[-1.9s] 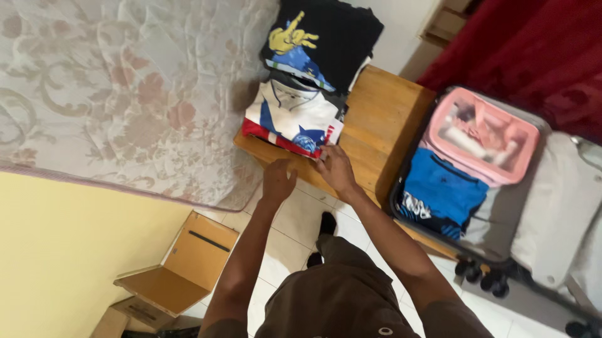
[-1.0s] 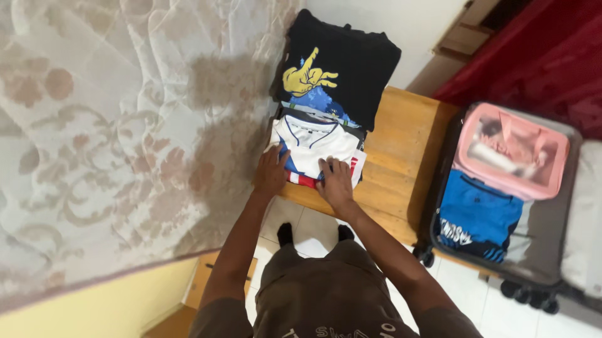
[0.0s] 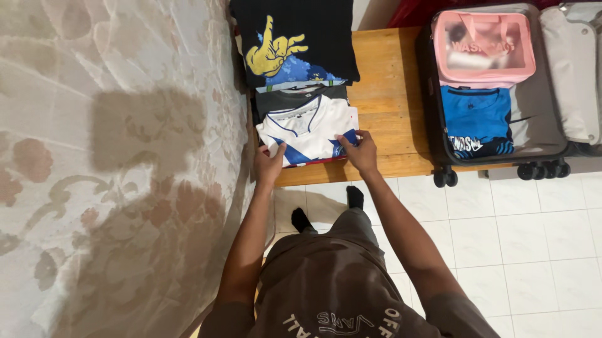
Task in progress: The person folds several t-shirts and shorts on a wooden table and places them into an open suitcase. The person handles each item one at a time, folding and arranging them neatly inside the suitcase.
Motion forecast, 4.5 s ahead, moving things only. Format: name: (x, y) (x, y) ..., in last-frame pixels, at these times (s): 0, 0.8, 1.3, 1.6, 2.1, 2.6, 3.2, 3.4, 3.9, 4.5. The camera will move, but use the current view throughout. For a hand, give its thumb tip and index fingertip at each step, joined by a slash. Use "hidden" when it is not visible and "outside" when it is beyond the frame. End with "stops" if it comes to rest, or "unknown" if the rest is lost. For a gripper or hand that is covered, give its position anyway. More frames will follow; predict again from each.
white and blue jersey: (309, 133) (317, 136) (328, 140) (379, 146) (511, 136) (507, 123) (524, 123) (539, 115) (521, 122) (518, 124)
left hand: (285, 145)/(270, 146) (294, 140)/(291, 143) (310, 149)/(310, 141) (354, 149)/(348, 132) (480, 133)/(468, 119) (485, 127)/(466, 111) (496, 96)/(491, 82) (494, 94)/(491, 86) (499, 121)/(473, 108) (481, 120)/(462, 121)
right hand: (340, 137)/(357, 134) (342, 137)/(345, 145) (356, 150)/(361, 139) (405, 159)/(405, 149) (533, 143)/(520, 142) (521, 124)/(526, 116) (538, 114)/(540, 118) (565, 104)/(565, 105) (547, 102)/(546, 101) (550, 104)/(550, 101)

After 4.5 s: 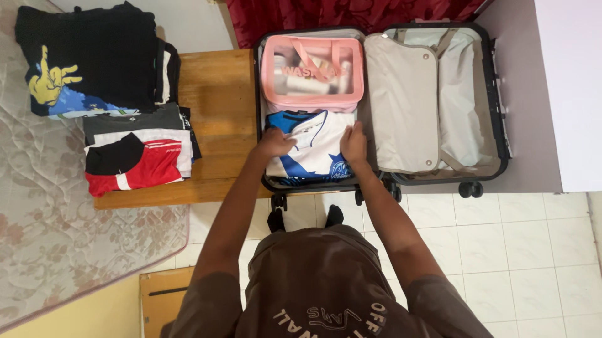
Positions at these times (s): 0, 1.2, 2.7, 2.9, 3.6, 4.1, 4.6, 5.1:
left hand: (295, 142)/(284, 142) (294, 143)/(277, 139) (292, 171)/(278, 149) (290, 168)/(280, 149) (287, 173)/(282, 164) (282, 136)/(282, 138) (284, 119)/(282, 116) (312, 149)/(299, 131)
right hand: (348, 125)/(353, 121) (339, 135)/(351, 137) (338, 156)/(345, 153) (345, 145)/(351, 147) (336, 150)/(346, 152) (340, 134)/(349, 132) (322, 131)/(351, 106) (308, 147)/(328, 121)

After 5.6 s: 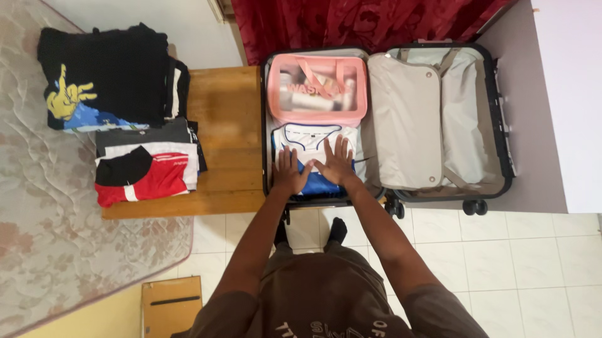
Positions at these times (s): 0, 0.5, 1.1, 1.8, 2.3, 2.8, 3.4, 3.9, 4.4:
red, black and white jersey: (145, 175) (145, 175) (145, 175) (145, 175) (150, 174) (155, 177) (159, 177) (149, 182) (159, 181)
left hand: (312, 165)/(293, 150) (306, 167)/(286, 153) (227, 229)/(220, 224) (124, 265)/(120, 257) (105, 223)/(100, 220) (92, 196)/(72, 196) (99, 196)/(82, 188) (88, 201)/(76, 194) (100, 193)/(100, 187)
right hand: (312, 163)/(328, 139) (310, 168)/(323, 150) (245, 213)/(242, 203) (161, 236)/(163, 224) (149, 193)/(160, 175) (146, 188)/(159, 180) (150, 186)/(163, 177) (141, 201)/(130, 189) (142, 185)/(149, 175)

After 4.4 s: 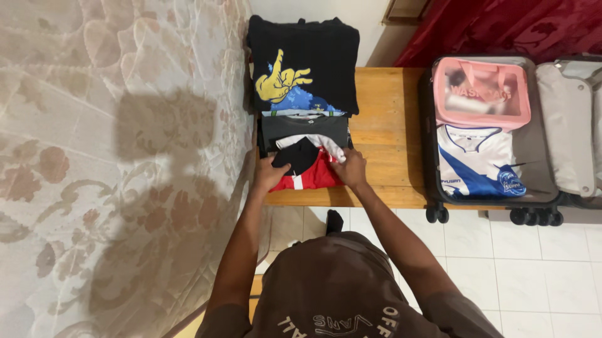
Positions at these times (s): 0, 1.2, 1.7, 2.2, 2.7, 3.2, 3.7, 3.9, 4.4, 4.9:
red, black and white jersey: (305, 164) (333, 189) (404, 209) (476, 188) (477, 176) (457, 174) (475, 161) (469, 155) stops
left hand: (289, 166)/(282, 161) (312, 184)/(305, 178) (397, 200)/(391, 190) (484, 182)/(471, 175) (491, 163)/(481, 155) (470, 168)/(456, 142) (504, 152)/(491, 137) (493, 156)/(467, 130) (478, 159)/(465, 137) (501, 154)/(481, 148)
right hand: (331, 163)/(338, 154) (371, 197)/(374, 190) (461, 224)/(468, 217) (557, 196)/(570, 190) (554, 172)/(568, 166) (516, 168)/(538, 159) (552, 156)/(553, 150) (529, 161)/(546, 154) (528, 161)/(546, 152) (526, 160)/(542, 157)

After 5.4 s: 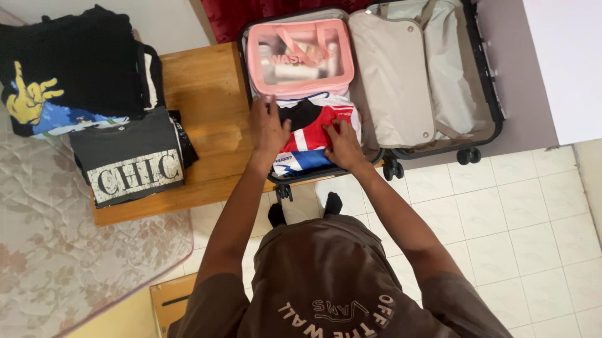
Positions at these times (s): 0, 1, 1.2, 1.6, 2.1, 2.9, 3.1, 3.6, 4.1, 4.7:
red, black and white jersey: (310, 125) (310, 129) (310, 135) (309, 131) (309, 127) (303, 139) (302, 139) (309, 122) (325, 119) (318, 114)
left hand: (288, 121)/(275, 98) (292, 145)/(293, 132) (289, 140)/(289, 126) (287, 118)/(291, 105) (288, 139)/(294, 130) (290, 147)/(282, 126) (289, 149)/(284, 126) (285, 121)/(296, 103) (315, 102)/(329, 98) (307, 101)/(320, 82)
right hand: (328, 150)/(324, 124) (333, 144)/(331, 127) (337, 134)/(335, 126) (332, 111)/(331, 104) (335, 139)/(330, 129) (331, 140)/(332, 117) (329, 143)/(332, 123) (330, 137)/(341, 131) (327, 139)/(335, 138) (311, 139)/(336, 132)

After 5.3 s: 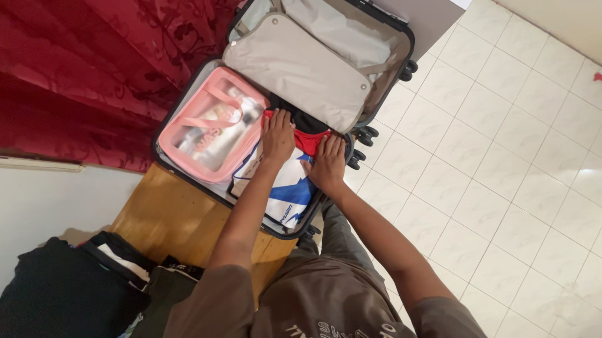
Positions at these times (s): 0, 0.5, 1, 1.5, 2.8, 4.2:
red, black and white jersey: (305, 131) (300, 126) (294, 124) (311, 130) (306, 127) (302, 133)
left hand: (293, 126)/(288, 112) (271, 130)/(264, 111) (261, 126)/(259, 104) (255, 116)/(250, 103) (300, 109)/(296, 110) (317, 168)/(318, 155)
right hand: (301, 161)/(327, 135) (307, 165)/(326, 142) (301, 145)/(308, 134) (271, 136)/(278, 118) (300, 141)/(324, 123) (321, 174)/(331, 150)

